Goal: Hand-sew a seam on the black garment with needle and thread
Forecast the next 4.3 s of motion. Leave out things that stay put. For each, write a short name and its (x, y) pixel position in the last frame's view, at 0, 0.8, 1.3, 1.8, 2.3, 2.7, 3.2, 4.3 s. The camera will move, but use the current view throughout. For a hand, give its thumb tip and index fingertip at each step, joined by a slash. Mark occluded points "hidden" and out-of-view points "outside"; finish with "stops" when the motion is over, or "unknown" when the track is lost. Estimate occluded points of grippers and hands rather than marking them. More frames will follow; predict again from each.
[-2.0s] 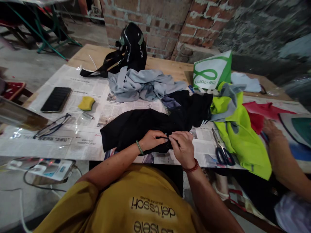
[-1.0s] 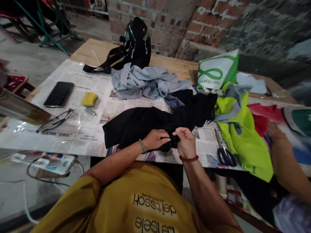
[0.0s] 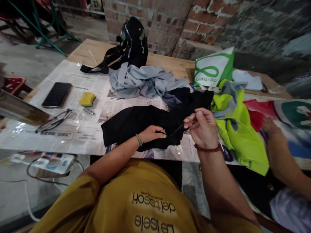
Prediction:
sewing needle with white thread: (195, 115) hidden hidden hidden (168, 132) (168, 133) (169, 134) (166, 131)

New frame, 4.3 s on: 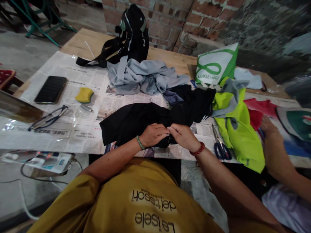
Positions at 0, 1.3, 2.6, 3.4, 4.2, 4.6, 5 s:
sewing needle with white thread: (168, 130) (170, 135) (182, 133) (248, 133) (260, 134) (267, 135) (166, 150)
right hand: (168, 127)/(175, 136) (172, 139)/(169, 138) (189, 133)/(187, 133) (259, 136)/(259, 134) unknown

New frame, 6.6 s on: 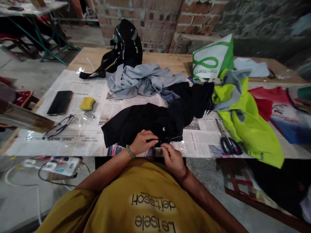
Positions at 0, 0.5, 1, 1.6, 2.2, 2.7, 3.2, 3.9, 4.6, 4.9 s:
sewing needle with white thread: (161, 143) (161, 142) (160, 143) (160, 140) (159, 135) (160, 134) (159, 137) (161, 134) (164, 132) (164, 130)
right hand: (164, 148)/(160, 146) (163, 147)/(159, 145) (162, 146)/(158, 146) (161, 144)/(161, 141) (171, 145)/(170, 142) (171, 129)/(168, 126) (160, 136)/(161, 136) (162, 133)/(161, 134) (162, 131)/(162, 132) (163, 128)/(163, 129)

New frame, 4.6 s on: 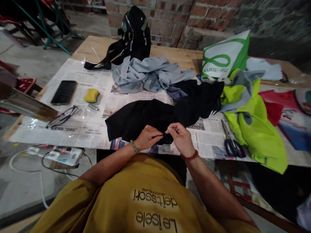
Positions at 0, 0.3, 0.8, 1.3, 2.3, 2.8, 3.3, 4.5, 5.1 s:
sewing needle with white thread: (170, 129) (170, 127) (174, 121) (198, 102) (299, 53) hidden hidden (162, 130) (162, 131)
right hand: (168, 128)/(168, 129) (169, 126)/(169, 127) (174, 119)/(174, 121) (193, 103)/(194, 102) (294, 58)/(303, 50) unknown

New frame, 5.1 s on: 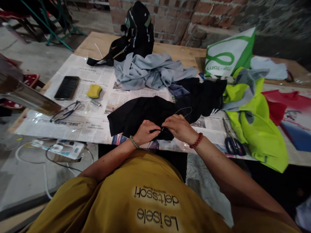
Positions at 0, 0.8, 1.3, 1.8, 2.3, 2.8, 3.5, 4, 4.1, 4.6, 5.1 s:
black garment: (146, 118) (149, 115) (152, 116) stops
sewing needle with white thread: (163, 127) (162, 124) (162, 126) (160, 131) (162, 137) (164, 136) (164, 139) (164, 136) (163, 137) (159, 141) (165, 139)
left hand: (160, 131)/(161, 132) (161, 133)/(162, 133) (161, 131)/(161, 132) (160, 129)/(160, 130) (163, 133)/(164, 134) (164, 135)/(166, 136) (164, 134)/(164, 136) (164, 134)/(164, 136) (163, 134)/(164, 136) (161, 130)/(162, 132) (162, 137)/(166, 138)
right hand: (167, 125)/(162, 126) (162, 122)/(162, 126) (163, 125)/(163, 130) (189, 119)/(184, 115) (163, 139)/(160, 138) (165, 135)/(164, 143) (164, 139)/(168, 148) (163, 137)/(168, 146) (163, 138)/(168, 146) (158, 143)/(164, 152) (165, 138)/(167, 149)

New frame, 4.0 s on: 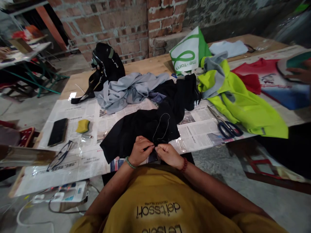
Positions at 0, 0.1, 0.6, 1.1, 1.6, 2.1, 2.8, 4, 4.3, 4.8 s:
sewing needle with white thread: (155, 147) (154, 148) (151, 153) (156, 150) (153, 146) (166, 134) (194, 94) (157, 114) (164, 112) (165, 114)
left hand: (154, 145)/(155, 147) (153, 145)/(155, 146) (151, 142)/(152, 143) (153, 148)/(157, 148) (152, 146)/(154, 146) (148, 142)/(149, 133) (148, 142)/(150, 134) (149, 143)/(151, 134) (149, 143)/(149, 138) (140, 154)/(139, 148)
right hand: (154, 149)/(162, 156) (154, 149)/(161, 156) (150, 156)/(159, 163) (155, 149)/(160, 159) (155, 147)/(152, 146) (169, 133)/(168, 133) (197, 91)/(195, 93) (157, 110)/(157, 112) (163, 113)/(163, 115) (164, 114)/(164, 116)

